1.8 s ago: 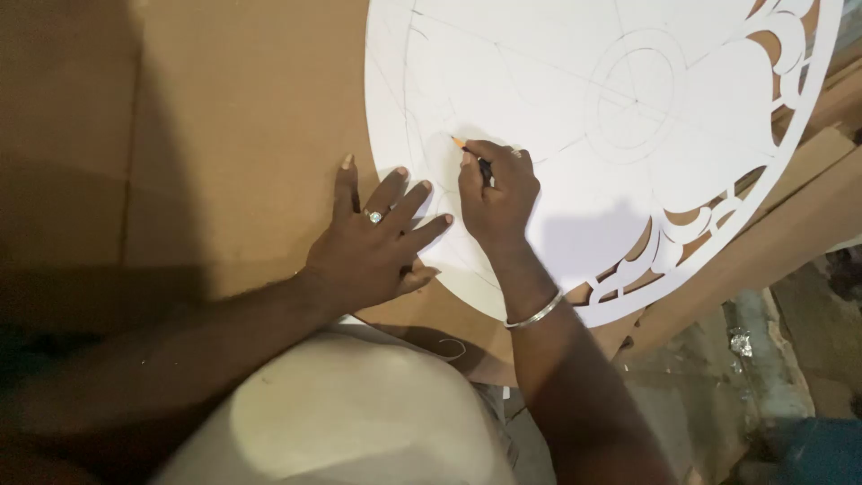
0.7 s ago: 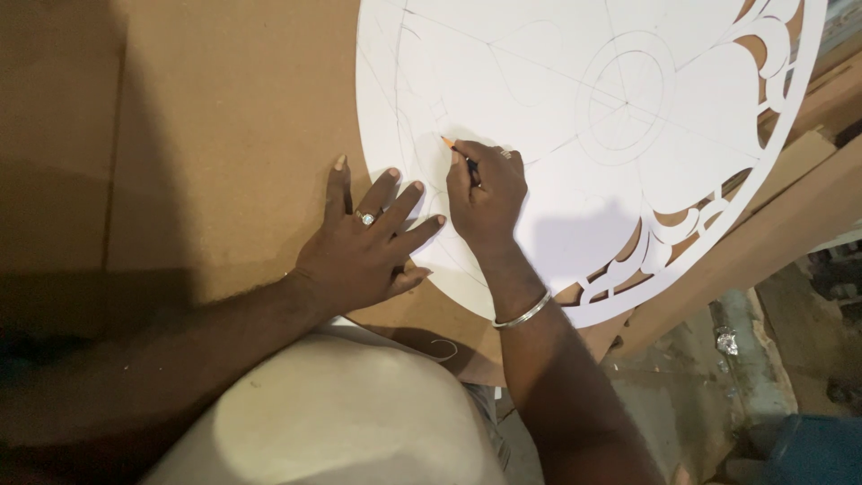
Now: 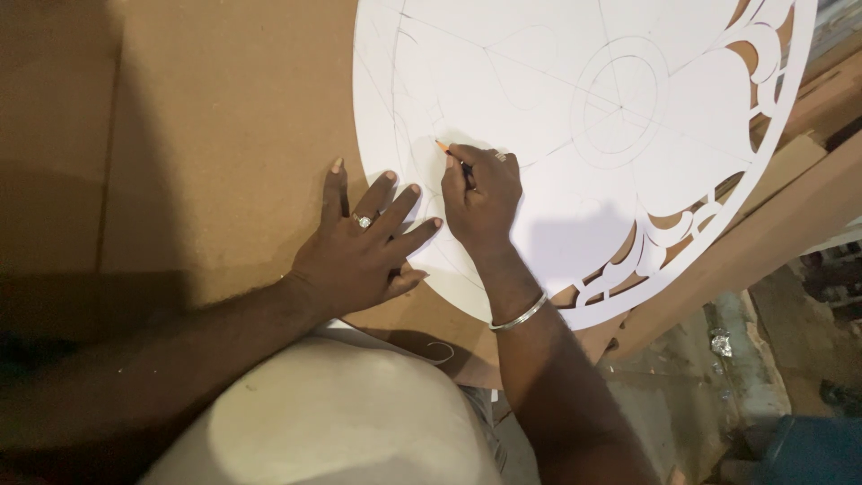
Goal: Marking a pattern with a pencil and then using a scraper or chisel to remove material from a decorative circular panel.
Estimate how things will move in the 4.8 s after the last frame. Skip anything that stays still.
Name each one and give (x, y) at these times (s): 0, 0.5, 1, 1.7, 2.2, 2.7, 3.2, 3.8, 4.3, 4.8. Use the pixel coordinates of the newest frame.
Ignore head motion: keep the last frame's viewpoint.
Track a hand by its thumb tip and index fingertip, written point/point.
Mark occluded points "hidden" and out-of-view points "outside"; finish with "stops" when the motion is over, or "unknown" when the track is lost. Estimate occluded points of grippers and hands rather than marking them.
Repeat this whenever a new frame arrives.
short red and black pencil: (458, 159) (456, 159) (454, 160) (454, 161) (452, 164) (452, 166) (459, 161) (453, 166) (452, 172) (453, 178)
right hand: (452, 159)/(453, 150) (450, 159)/(451, 150) (448, 161)/(447, 151) (447, 162)/(448, 154) (445, 164)/(445, 158) (444, 167)/(443, 160) (455, 162)/(455, 152) (447, 165)/(446, 160) (445, 170)/(444, 166) (447, 176)/(445, 171)

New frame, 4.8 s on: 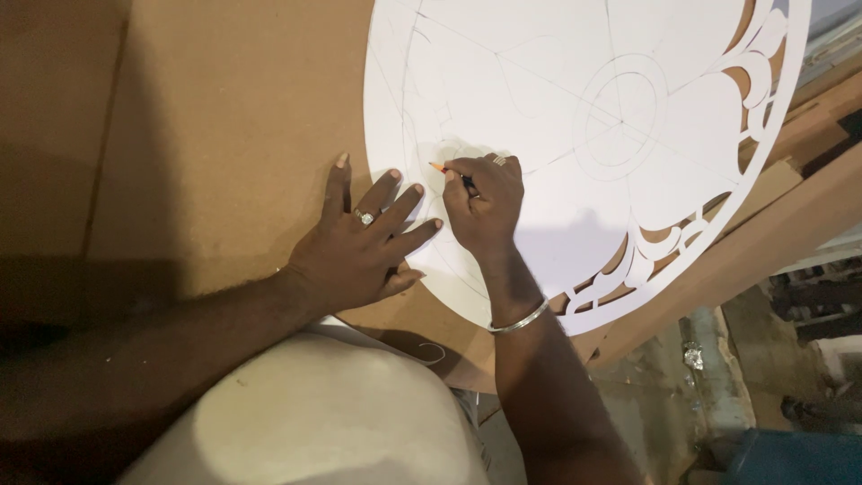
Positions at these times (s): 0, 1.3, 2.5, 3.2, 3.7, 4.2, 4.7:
short red and black pencil: (457, 175) (456, 176) (463, 159) (458, 167) (457, 178) (457, 183) (455, 170)
right hand: (451, 173)/(449, 168) (451, 174)/(448, 171) (461, 157)/(461, 148) (451, 164)/(450, 160) (452, 174)/(450, 170) (452, 179)/(450, 177) (449, 167)/(447, 164)

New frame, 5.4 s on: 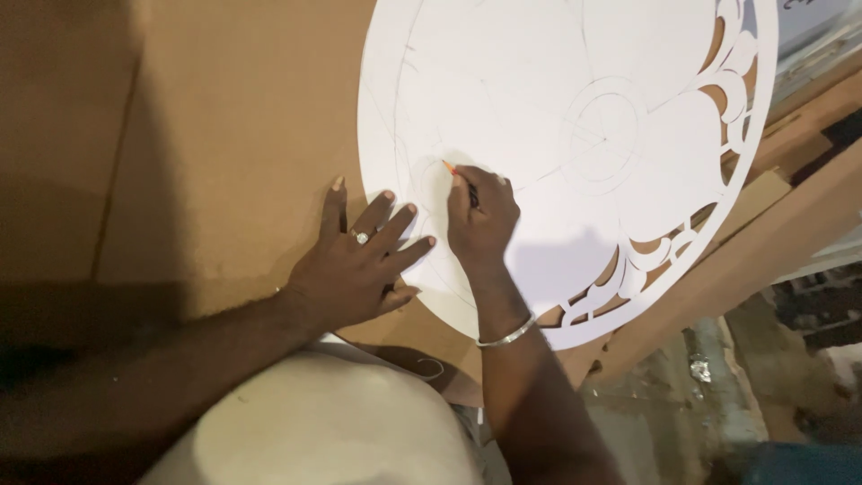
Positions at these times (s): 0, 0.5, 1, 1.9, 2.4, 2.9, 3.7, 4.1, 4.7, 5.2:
short red and black pencil: (463, 181) (469, 282) (544, 329) (522, 310) (447, 219) (436, 205) (432, 207) (438, 198) (435, 203) (442, 197)
white circular decorative panel: (589, 144) (589, 144) (589, 144) (603, 139) (586, 172) stops
left hand: (412, 294)/(429, 239) (415, 292)/(426, 235) (414, 289)/(424, 232) (403, 251)/(417, 199) (393, 201)/(392, 143) (390, 209)/(390, 141) (391, 211)/(388, 141) (390, 208)/(387, 142) (391, 210)/(388, 142) (392, 206)/(384, 124)
right hand: (461, 178)/(460, 170) (468, 293)/(460, 286) (510, 332)/(546, 312) (518, 313)/(522, 295) (446, 224)/(449, 212) (436, 209)/(432, 198) (433, 209)/(429, 197) (436, 206)/(432, 194) (436, 205)/(433, 191) (440, 202)/(437, 189)

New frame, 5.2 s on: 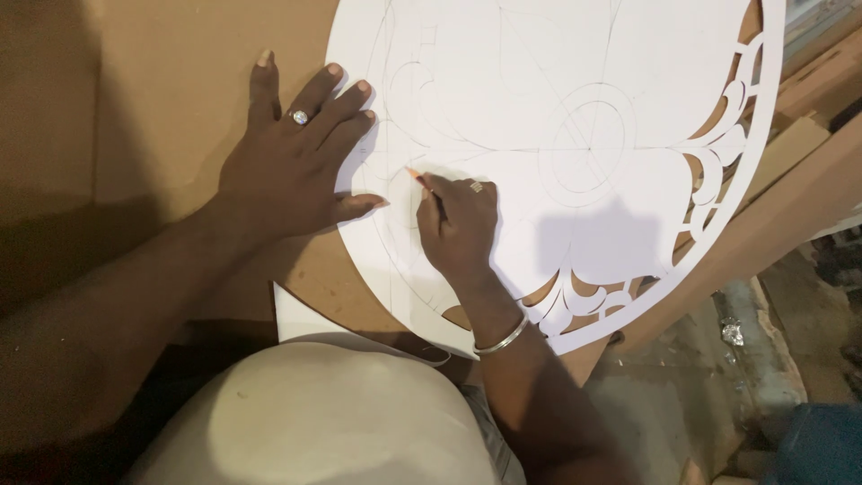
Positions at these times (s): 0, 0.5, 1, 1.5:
right hand: (427, 194)/(423, 180) (432, 189)/(431, 175) (435, 185)/(435, 172) (438, 185)/(441, 169)

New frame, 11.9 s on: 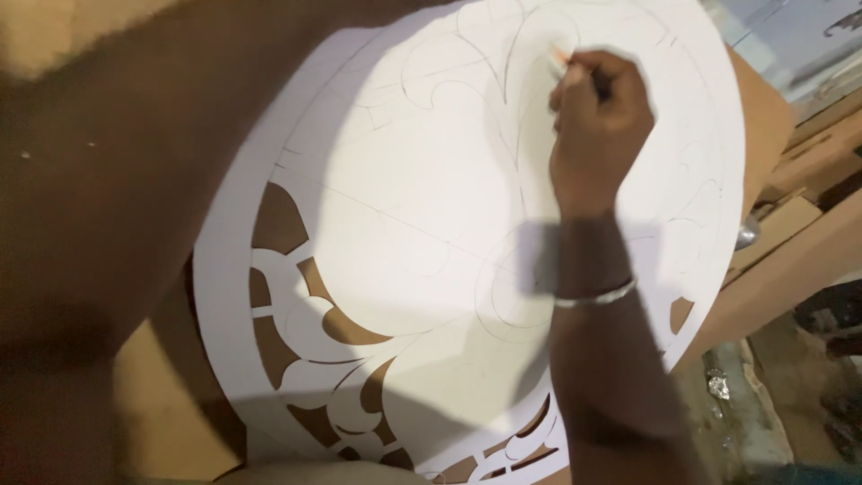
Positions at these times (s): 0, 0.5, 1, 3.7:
short red and black pencil: (576, 69) (478, 309) (478, 408) hidden
right hand: (575, 75)/(571, 64) (472, 323)/(462, 315) (475, 414)/(479, 400) (526, 441)/(528, 432)

